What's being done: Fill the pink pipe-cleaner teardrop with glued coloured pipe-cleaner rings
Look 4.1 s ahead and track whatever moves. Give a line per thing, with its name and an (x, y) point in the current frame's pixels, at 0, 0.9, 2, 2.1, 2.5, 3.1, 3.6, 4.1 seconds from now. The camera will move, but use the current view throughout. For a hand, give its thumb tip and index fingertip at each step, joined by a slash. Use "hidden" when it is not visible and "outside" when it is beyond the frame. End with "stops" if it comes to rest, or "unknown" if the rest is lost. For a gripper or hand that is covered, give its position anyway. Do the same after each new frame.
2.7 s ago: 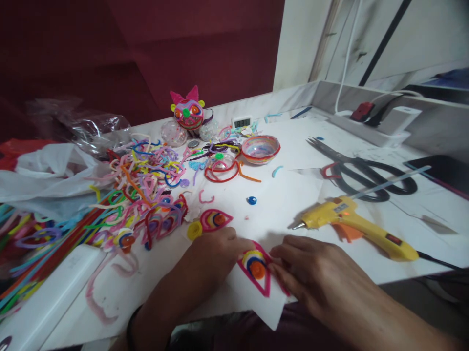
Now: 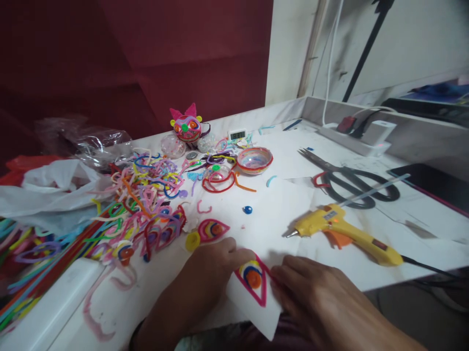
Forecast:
black scissors: (339, 177) (339, 177) (339, 177) (339, 177) (339, 177) (339, 177) (331, 169) (327, 153)
pink pipe-cleaner strip: (266, 269) (266, 266) (261, 260) (260, 259) (256, 241) (266, 213) (264, 218) (264, 221)
left hand: (235, 265)/(253, 268) (235, 262)/(255, 265) (243, 258)/(244, 261) (241, 256)/(243, 260) (233, 238)/(236, 245) (248, 211)/(248, 219) (245, 216)/(246, 225) (242, 219)/(245, 225)
right hand: (276, 288)/(274, 293) (272, 283)/(271, 292) (282, 282)/(270, 286) (285, 279)/(271, 281) unknown

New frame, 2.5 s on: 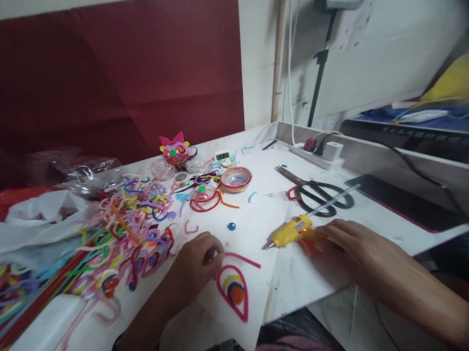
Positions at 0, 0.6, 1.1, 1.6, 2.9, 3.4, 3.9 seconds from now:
black scissors: (306, 189) (306, 189) (302, 184) (297, 171) hidden hidden (286, 265)
pink pipe-cleaner strip: (238, 257) (246, 229) (245, 234) (245, 237) (229, 225) (231, 229) (232, 230)
left hand: (218, 256)/(220, 263) (229, 229)/(230, 236) (229, 234)/(230, 242) (226, 237)/(229, 242) (216, 227)/(218, 236) (218, 231)/(221, 238) (220, 232)/(223, 240)

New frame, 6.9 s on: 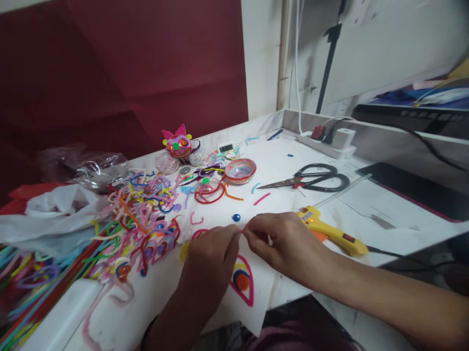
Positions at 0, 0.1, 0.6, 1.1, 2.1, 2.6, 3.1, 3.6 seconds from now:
yellow hot glue gun: (317, 222) (317, 222) (317, 222) (317, 222) (317, 222) (313, 222) (319, 223) (341, 232)
pink pipe-cleaner strip: (241, 231) (241, 235) (241, 244) (236, 239) (229, 230) (221, 231) (218, 231) (224, 234)
left hand: (234, 234)/(239, 235) (233, 237)/(240, 240) (232, 247)/(240, 252) (234, 253)/(240, 253) (226, 235)/(230, 247) (218, 235)/(222, 236) (218, 232)/(220, 236) (219, 237)/(223, 245)
right hand: (250, 235)/(250, 247) (252, 240)/(251, 252) (250, 249)/(252, 263) (249, 249)/(248, 261) (238, 231)/(236, 243) (333, 234)/(322, 224) (330, 236)/(326, 232) (335, 255)/(317, 227)

